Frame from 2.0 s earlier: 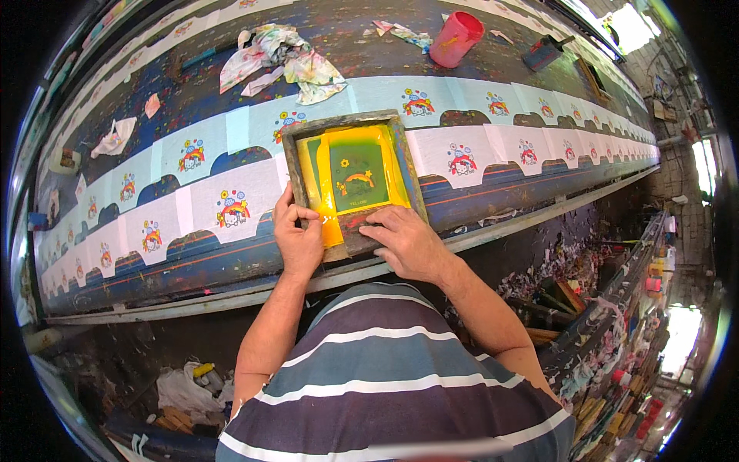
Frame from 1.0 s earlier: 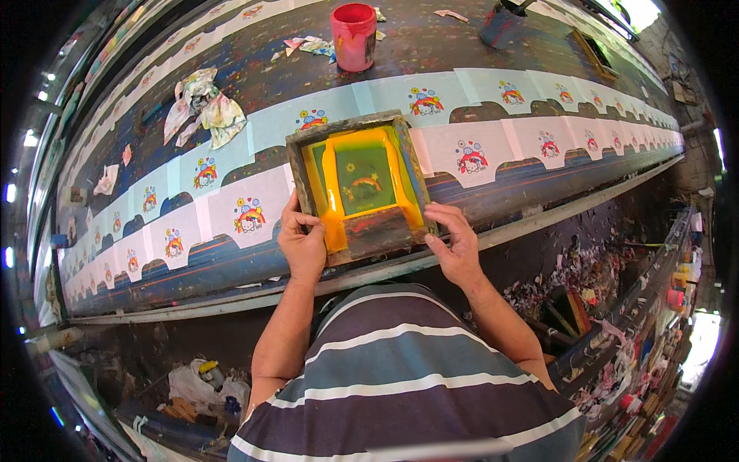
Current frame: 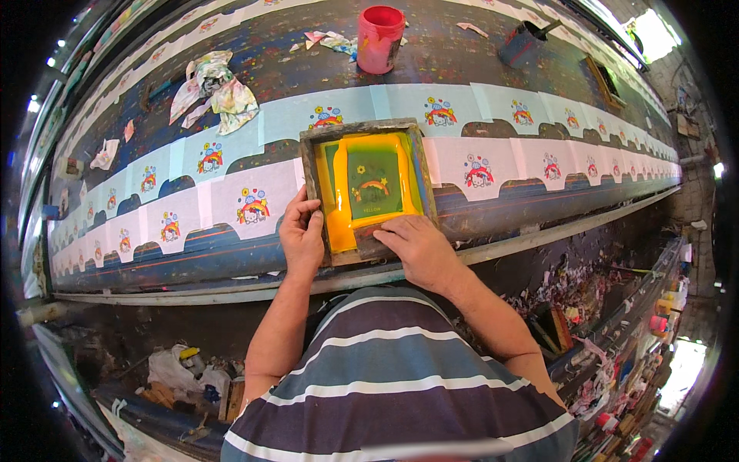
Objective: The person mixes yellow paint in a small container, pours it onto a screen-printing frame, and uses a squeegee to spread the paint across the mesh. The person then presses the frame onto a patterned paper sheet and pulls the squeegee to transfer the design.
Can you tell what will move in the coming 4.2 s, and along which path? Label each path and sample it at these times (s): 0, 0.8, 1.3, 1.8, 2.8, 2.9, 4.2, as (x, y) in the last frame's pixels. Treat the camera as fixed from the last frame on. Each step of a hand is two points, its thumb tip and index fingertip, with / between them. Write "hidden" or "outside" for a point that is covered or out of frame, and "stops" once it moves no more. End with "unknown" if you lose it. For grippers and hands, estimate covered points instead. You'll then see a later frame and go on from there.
wooden screen-printing frame with yellow ink: (368, 188) (370, 191) (369, 187) (426, 177) (457, 181) (457, 181) (465, 178)
small wooden squeegee: (380, 236) (372, 187) (376, 235) (435, 225) (487, 219) (486, 219) (477, 155)
left hand: (319, 212)/(317, 203) (324, 212)/(321, 203) (328, 219)/(324, 202) (379, 208)/(381, 199) (418, 211)/(418, 200) (417, 209)/(418, 200) (428, 207)/(430, 207)
right hand: (398, 249)/(379, 233) (389, 200)/(371, 185) (392, 260)/(380, 239) (476, 233)/(481, 214) (502, 244)/(500, 227) (500, 241)/(495, 225) (490, 161)/(475, 145)

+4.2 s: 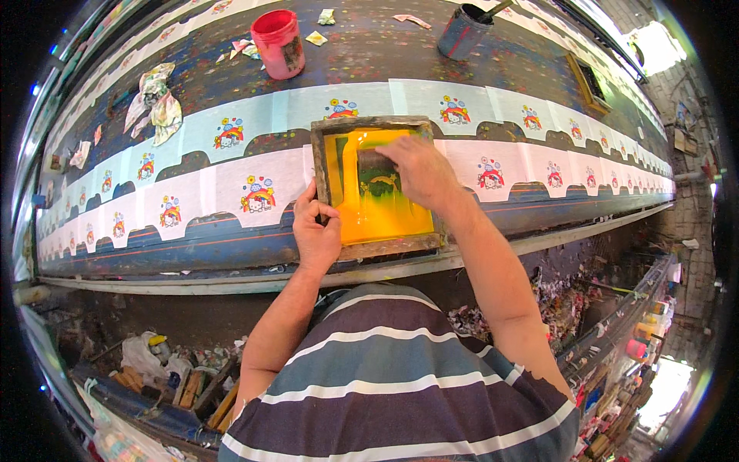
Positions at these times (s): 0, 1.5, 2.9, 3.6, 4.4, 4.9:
wooden screen-printing frame with yellow ink: (376, 186) (458, 176) (469, 179) (475, 180) (488, 175) (539, 177)
small wooden squeegee: (385, 161) (465, 220) (496, 216) (488, 169) (493, 217) (542, 211)
left hand: (333, 216)/(332, 217) (409, 200)/(411, 199) (428, 195)/(429, 186) (435, 196)/(436, 182) (442, 200)/(448, 187) (503, 194)/(508, 185)
right hand: (402, 167)/(382, 149) (500, 232)/(507, 215) (506, 228)/(499, 211) (500, 178)/(488, 163) (524, 227)/(531, 211) (564, 222)/(569, 208)

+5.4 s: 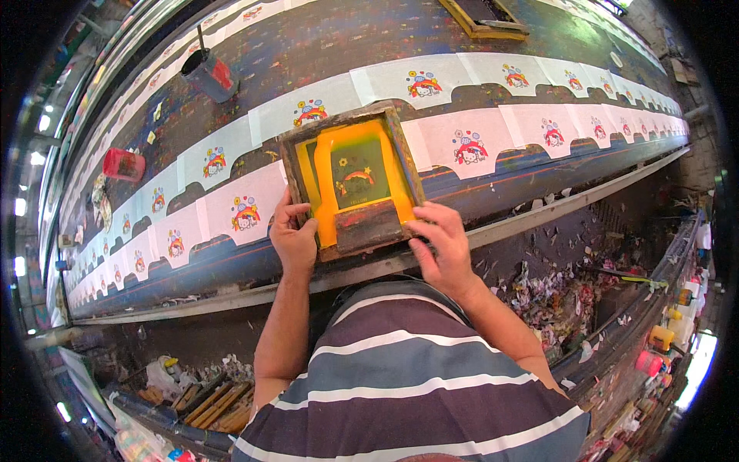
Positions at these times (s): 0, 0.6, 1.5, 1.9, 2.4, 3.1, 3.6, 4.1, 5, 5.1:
wooden screen-printing frame with yellow ink: (352, 179) (356, 182) (360, 180) (360, 180) (368, 177) (462, 152) (449, 153) (455, 158) (461, 155) (461, 154)
small wooden squeegee: (367, 225) (366, 220) (356, 152) (365, 221) (387, 223) (475, 194) (484, 191) (483, 191) (460, 113) (463, 123)
left hand: (313, 219)/(305, 204) (315, 217)/(310, 204) (322, 211)/(320, 203) (322, 211)/(317, 203) (330, 216)/(326, 206) (417, 191)/(414, 175) (414, 191)/(410, 176) (420, 192)/(417, 182) (423, 189)/(427, 187) (424, 189)/(428, 188)
right hand: (410, 245)/(409, 224) (384, 230)/(364, 213) (375, 160)/(350, 147) (384, 236)/(361, 219) (438, 217)/(440, 195) (519, 198)/(521, 179) (502, 218)/(501, 199) (497, 196)/(481, 181) (478, 120)/(459, 108) (482, 134)/(463, 120)

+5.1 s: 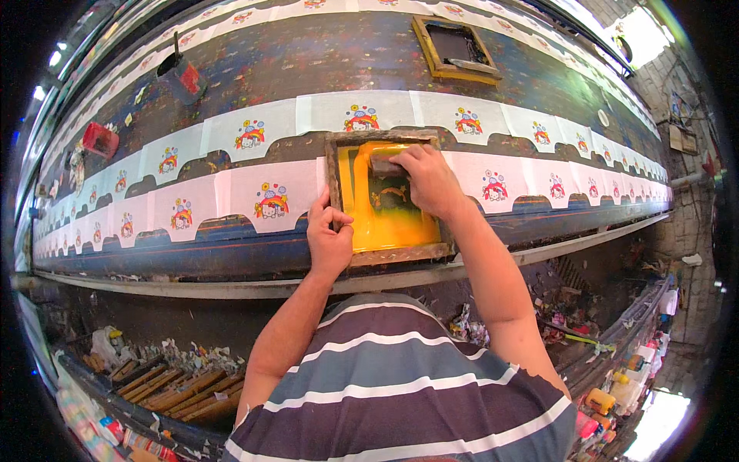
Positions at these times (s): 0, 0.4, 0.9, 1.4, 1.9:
wooden screen-printing frame with yellow ink: (388, 195) (388, 197) (399, 193) (480, 189) (486, 189)
small wooden squeegee: (395, 164) (392, 232) (409, 240) (488, 229) (492, 229)
left hand: (344, 224)/(346, 223) (345, 225)/(346, 223) (354, 222)/(354, 222) (439, 215)/(441, 214) (440, 216)/(442, 211)
right hand: (414, 177)/(394, 161) (412, 248)/(396, 229) (452, 243)/(458, 224) (519, 236)/(525, 220) (521, 239)/(529, 223)

